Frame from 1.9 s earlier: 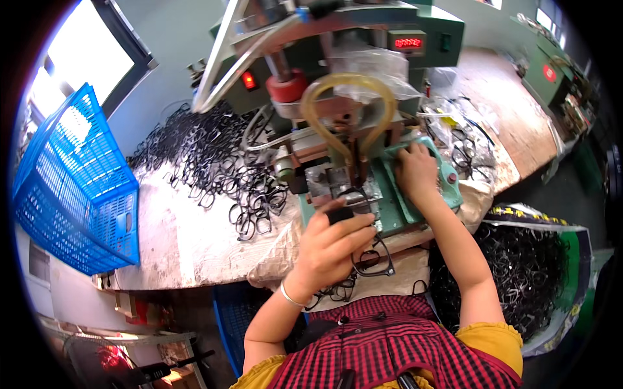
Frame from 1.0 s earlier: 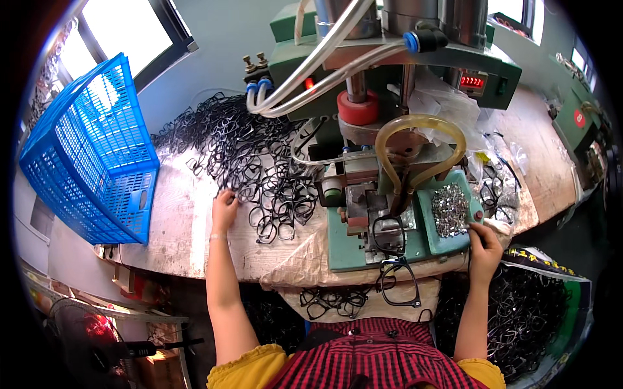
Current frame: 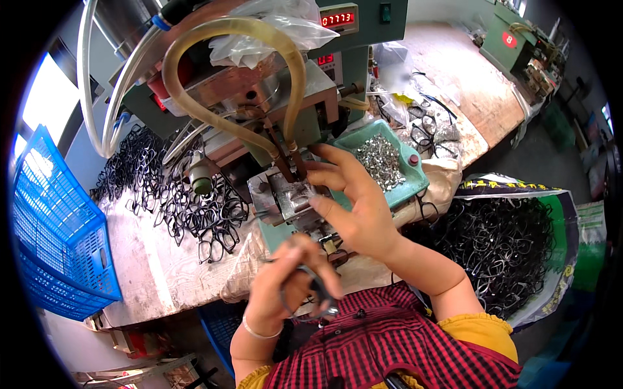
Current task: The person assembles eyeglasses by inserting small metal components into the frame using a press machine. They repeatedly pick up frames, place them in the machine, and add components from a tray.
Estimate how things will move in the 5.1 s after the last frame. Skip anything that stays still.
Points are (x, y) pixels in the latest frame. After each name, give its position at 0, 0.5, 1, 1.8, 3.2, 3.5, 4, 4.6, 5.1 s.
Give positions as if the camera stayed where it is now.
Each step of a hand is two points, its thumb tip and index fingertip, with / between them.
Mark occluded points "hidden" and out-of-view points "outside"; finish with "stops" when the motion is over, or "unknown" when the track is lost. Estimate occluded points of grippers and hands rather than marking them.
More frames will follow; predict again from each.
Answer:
black eyeglass frame: (304, 284) (320, 238) (319, 242) (319, 242) hidden hidden hidden hidden hidden
black eyeglass frame: hidden hidden hidden hidden hidden hidden hidden (209, 232) (308, 251)
left hand: (293, 245)/(313, 254) (326, 217)/(336, 232) (206, 264)/(209, 264) (173, 232)/(172, 233) (329, 276)/(326, 252) (145, 249)/(140, 242) (191, 251)/(191, 243) (211, 229)/(212, 222) (317, 253)/(315, 247)
right hand: (316, 200)/(320, 151) (365, 171)/(367, 163) (413, 153)/(407, 145) (379, 179)/(376, 169) (373, 153)/(373, 144) (385, 151)/(384, 144) (419, 179)/(419, 173) (318, 181)/(325, 153) (336, 180)/(331, 150)

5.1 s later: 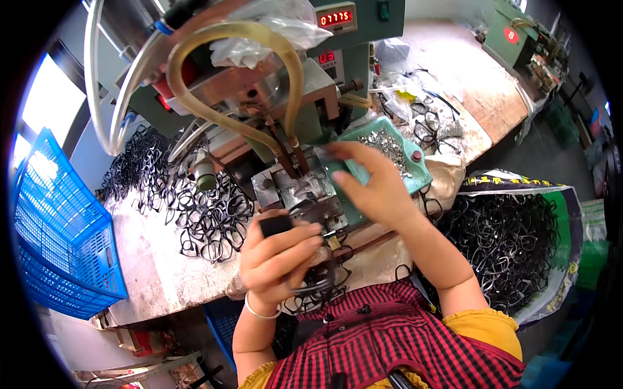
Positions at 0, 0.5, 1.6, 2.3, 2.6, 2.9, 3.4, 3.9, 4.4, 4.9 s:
black eyeglass frame: (311, 248) (324, 232) (332, 235) hidden hidden hidden hidden hidden hidden hidden
black eyeglass frame: hidden hidden (188, 220) (214, 245) (325, 235) (322, 237) (323, 235) (323, 235) (323, 235) hidden
black eyeglass frame: hidden hidden hidden hidden hidden hidden hidden hidden (229, 228) (187, 200)
left hand: (319, 248)/(317, 242) (322, 243)/(331, 229) (184, 224)/(186, 228) (193, 268)/(200, 247) (330, 244)/(330, 233) (329, 245)/(329, 231) (205, 250)/(202, 243) (207, 234)/(206, 227) (221, 227)/(223, 223) (189, 206)/(191, 193)
right hand: (339, 177)/(335, 147) (359, 141)/(360, 136) (408, 179)/(407, 171) (310, 188)/(319, 148) (384, 166)/(386, 154) (363, 170)/(362, 162) (389, 153)/(386, 146) (423, 179)/(423, 172) (321, 178)/(329, 154) (307, 183)/(312, 149)

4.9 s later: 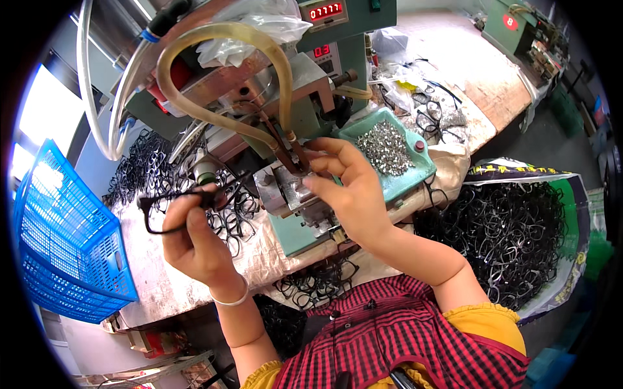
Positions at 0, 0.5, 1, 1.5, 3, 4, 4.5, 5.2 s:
black eyeglass frame: (190, 202) (326, 232) (333, 227) (333, 227) hidden hidden hidden hidden
black eyeglass frame: hidden hidden hidden hidden (334, 216) (344, 239) (344, 239) hidden
black eyeglass frame: hidden hidden hidden hidden hidden hidden (212, 219) (183, 227)
left hand: (191, 208)/(193, 195) (330, 240)/(332, 232) (213, 282)/(209, 275) (228, 200)/(223, 207) (327, 237)/(329, 230) (242, 216)/(231, 210) (236, 223)/(208, 209) (164, 208)/(194, 188)
right hand: (308, 180)/(311, 145) (387, 157)/(387, 150) (414, 153)/(406, 147) (381, 154)/(380, 144) (384, 155)/(386, 148) (390, 136)/(388, 132) (365, 159)/(363, 149) (314, 182)/(321, 146)

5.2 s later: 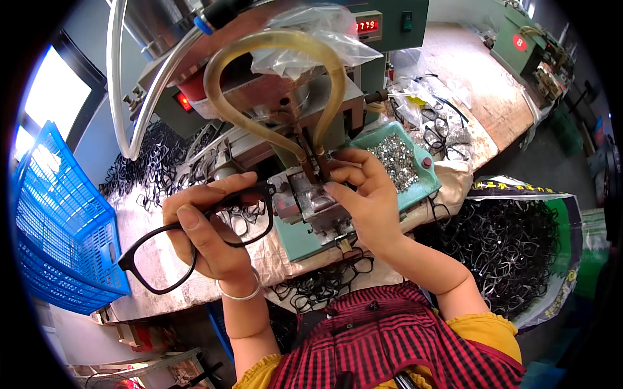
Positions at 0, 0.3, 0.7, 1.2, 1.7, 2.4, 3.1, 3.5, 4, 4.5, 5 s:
black eyeglass frame: (200, 233) (331, 248) (333, 239) (338, 241) (338, 241) (338, 241) hidden hidden hidden hidden hidden
black eyeglass frame: hidden hidden hidden hidden hidden (222, 216) (340, 239) (337, 242) stops
left hand: (180, 213)/(211, 192) (342, 227)/(354, 251) (340, 215)/(355, 234) (212, 256)/(210, 255) (233, 213)/(230, 211) (215, 225)/(218, 218) (341, 245)/(344, 239) (330, 265)/(328, 257) (213, 210)/(212, 204) (199, 214)/(208, 217) (199, 232)/(198, 216)
right hand: (328, 191)/(336, 156) (382, 172)/(383, 156) (381, 160)/(382, 156) (413, 160)/(413, 155) (404, 167)/(405, 159) (333, 183)/(339, 155) (392, 170)/(396, 160) (384, 157)/(381, 149) (381, 159)/(380, 150) (374, 182)/(370, 172) (325, 186)/(331, 151)

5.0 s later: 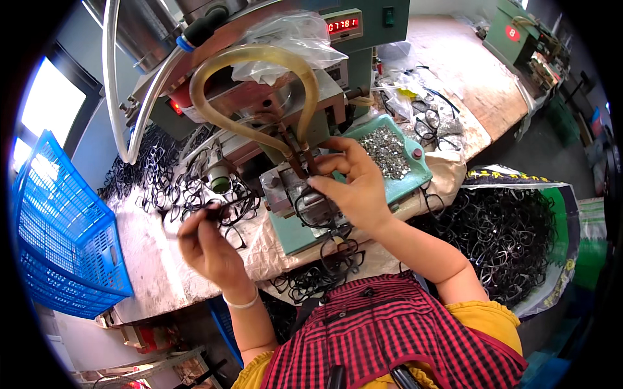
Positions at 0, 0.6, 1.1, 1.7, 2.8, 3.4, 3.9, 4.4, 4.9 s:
black eyeglass frame: (207, 211) (330, 229) (334, 232) (334, 232) hidden hidden hidden hidden hidden
black eyeglass frame: hidden hidden hidden (209, 222) (333, 230) (329, 231) (329, 231) (329, 231) hidden
black eyeglass frame: hidden hidden hidden hidden hidden hidden (235, 217) (232, 212) (231, 266)
left hand: (198, 226)/(197, 211) (321, 243)/(334, 234) (203, 271)/(197, 266) (220, 222)/(217, 222) (331, 242)/(337, 231) (214, 255)/(204, 255) (233, 216)/(228, 217) (225, 213)/(228, 208) (219, 303)/(216, 279)
right hand: (317, 179)/(322, 145) (380, 158)/(382, 148) (406, 154)/(404, 151) (406, 163)/(405, 156) (381, 159)/(381, 147) (388, 147)/(386, 140) (399, 161)/(397, 156) (329, 175)/(331, 149) (318, 180)/(324, 145)

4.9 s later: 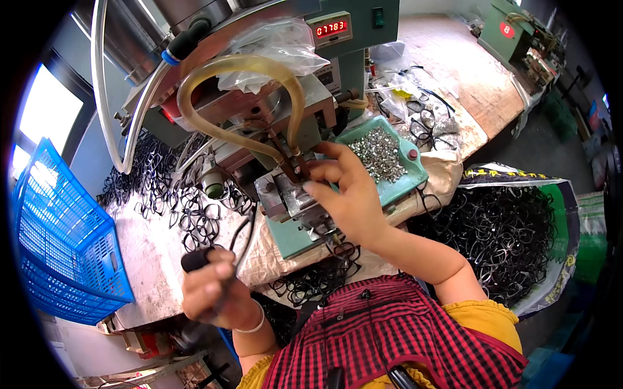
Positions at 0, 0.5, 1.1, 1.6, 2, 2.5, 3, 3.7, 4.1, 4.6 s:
black eyeglass frame: (226, 274) (325, 234) (325, 236) (325, 236) (325, 236) hidden hidden hidden hidden hidden
black eyeglass frame: hidden hidden hidden hidden (222, 220) (262, 294) (321, 234) stops
left hand: (215, 311)/(211, 287) (324, 244)/(326, 238) (209, 201)/(202, 193) (216, 229)/(216, 220) (214, 218)/(220, 219) (234, 257)/(259, 266) (322, 212)/(336, 227) (209, 242)/(217, 236) (170, 252)/(174, 250) (190, 227)/(195, 227)
right hand: (310, 186)/(315, 150) (372, 156)/(373, 150) (386, 149)/(385, 143) (411, 170)/(413, 163) (329, 178)/(327, 164) (311, 193)/(315, 155) (368, 167)/(369, 158) (364, 148)/(363, 140) (414, 170)/(413, 163) (319, 181)/(323, 156)

